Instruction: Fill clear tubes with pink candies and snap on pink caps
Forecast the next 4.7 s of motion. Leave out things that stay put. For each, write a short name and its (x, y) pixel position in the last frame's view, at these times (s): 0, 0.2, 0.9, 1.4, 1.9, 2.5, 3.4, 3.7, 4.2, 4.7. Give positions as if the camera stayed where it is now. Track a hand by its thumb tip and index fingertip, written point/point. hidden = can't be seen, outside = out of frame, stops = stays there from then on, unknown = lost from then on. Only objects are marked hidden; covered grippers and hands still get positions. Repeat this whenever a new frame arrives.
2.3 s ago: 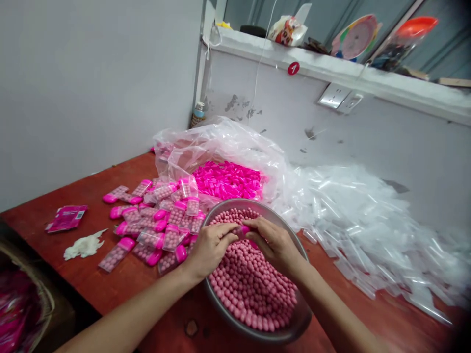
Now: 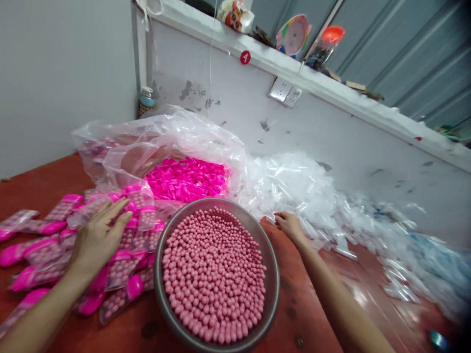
clear candy tube: (271, 218) (270, 216) (218, 226) (195, 237) (204, 238) (204, 243) (203, 242) (202, 238) (192, 231) (191, 231)
pink cap: hidden hidden hidden hidden hidden hidden hidden hidden (209, 181) (206, 229)
left hand: (129, 212)/(130, 198) (137, 216)/(138, 195) (189, 232)/(192, 218) (197, 242)/(198, 223) (203, 241)/(208, 235) (203, 247)/(211, 240) (203, 245)/(211, 240) (202, 242)/(210, 238) (192, 231)/(199, 225) (194, 229)/(195, 223)
right hand: (273, 212)/(273, 216) (267, 217)/(269, 216) (220, 234)/(215, 240) (204, 240)/(201, 236) (220, 234)/(213, 226) (223, 232)/(218, 231) (207, 183)/(205, 185) (193, 173)/(194, 172) (206, 179)/(206, 177) (203, 235)/(196, 221)

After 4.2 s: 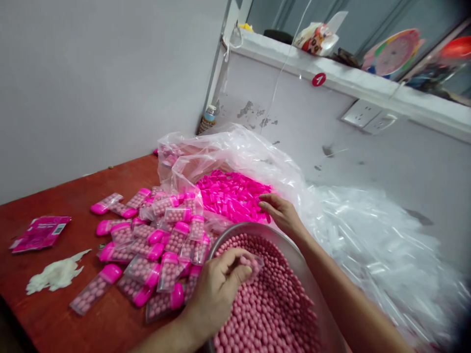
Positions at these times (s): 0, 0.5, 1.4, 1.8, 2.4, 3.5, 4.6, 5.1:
clear candy tube: (249, 264) (248, 263) (255, 292) (251, 298) (254, 288) (254, 299) (176, 219) hidden
pink cap: (263, 205) (260, 264) (268, 291) (263, 297) (277, 283) (263, 294) hidden hidden
left hand: (250, 265)/(256, 259) (254, 264)/(251, 254) (258, 294)/(270, 292) (254, 302)/(261, 306) (259, 280)/(264, 264) (258, 299)/(266, 299) (188, 238)/(191, 218) (190, 249)/(189, 219)
right hand: (261, 202)/(258, 200) (255, 270)/(250, 250) (272, 301)/(266, 292) (268, 308)/(265, 305) (304, 305)/(292, 275) (272, 303)/(261, 289) unknown

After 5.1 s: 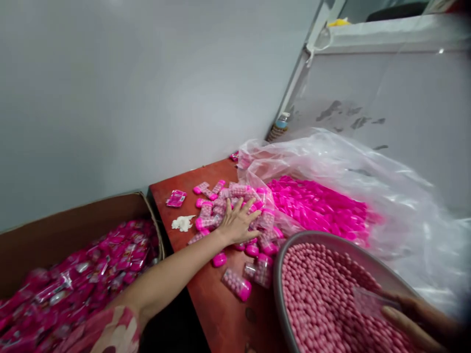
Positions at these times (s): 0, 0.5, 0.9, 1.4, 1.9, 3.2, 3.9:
clear candy tube: hidden (346, 296) (316, 275) (352, 284) (357, 290) (335, 259) (350, 280)
pink cap: hidden hidden hidden hidden hidden (355, 232) (376, 286)
left hand: (261, 235)/(261, 211) (249, 208)/(252, 193) (256, 194)/(258, 181) (349, 282)/(358, 283) (350, 290)/(370, 289) (331, 260)/(339, 251) (345, 280)/(358, 271)

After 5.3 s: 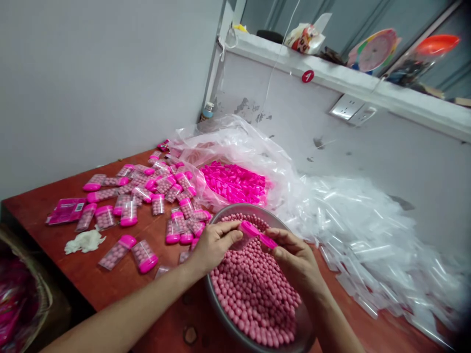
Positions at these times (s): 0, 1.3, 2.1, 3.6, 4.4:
clear candy tube: hidden (327, 251) (268, 247) (256, 253) (248, 239)
left hand: (241, 232)/(248, 222) (200, 202)/(199, 192) (259, 237)/(259, 228) (252, 255)/(264, 256) (248, 239)/(255, 234)
right hand: (271, 246)/(268, 229) (326, 255)/(329, 257) (286, 270)/(275, 265) (260, 261)/(253, 251) (251, 197)/(249, 197)

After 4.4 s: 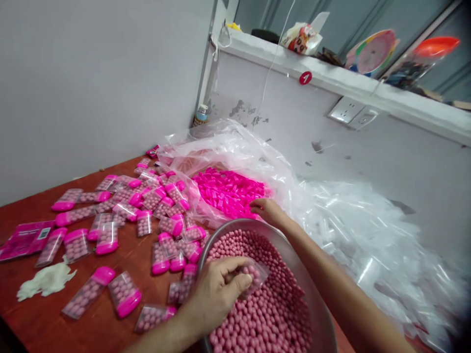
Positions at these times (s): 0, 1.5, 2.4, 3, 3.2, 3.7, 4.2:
clear candy tube: (252, 275) (248, 274) (249, 287) (250, 295) (248, 298) hidden hidden
pink cap: hidden (280, 268) (262, 280) (266, 296) (262, 300) hidden hidden
clear candy tube: hidden (268, 295) hidden hidden hidden (263, 284) (250, 251)
left hand: (253, 276)/(259, 266) (253, 276)/(254, 266) (250, 281)/(259, 269) (254, 295)/(267, 283) (252, 298)/(265, 291) (199, 227)/(198, 208) (236, 260)/(241, 242)
right hand: (251, 210)/(248, 210) (280, 274)/(273, 257) (275, 297)/(264, 271) (271, 292)/(260, 278) (266, 300)/(260, 285) (273, 278)/(262, 267) (256, 262)/(252, 263)

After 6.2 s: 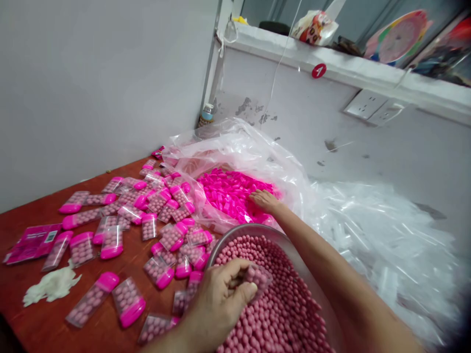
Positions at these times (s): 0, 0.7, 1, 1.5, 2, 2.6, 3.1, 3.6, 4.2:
clear candy tube: (255, 279) (257, 274) (255, 293) (251, 291) (249, 287) (255, 305) hidden hidden hidden
pink cap: hidden (275, 270) (268, 288) (265, 279) (268, 279) (271, 303) hidden hidden hidden
clear candy tube: hidden hidden hidden hidden hidden hidden hidden (389, 326) (308, 335)
left hand: (253, 286)/(261, 272) (252, 280)/(260, 263) (258, 294)/(270, 278) (251, 284)/(259, 267) (252, 281)/(257, 260) (260, 300)/(272, 281) unknown

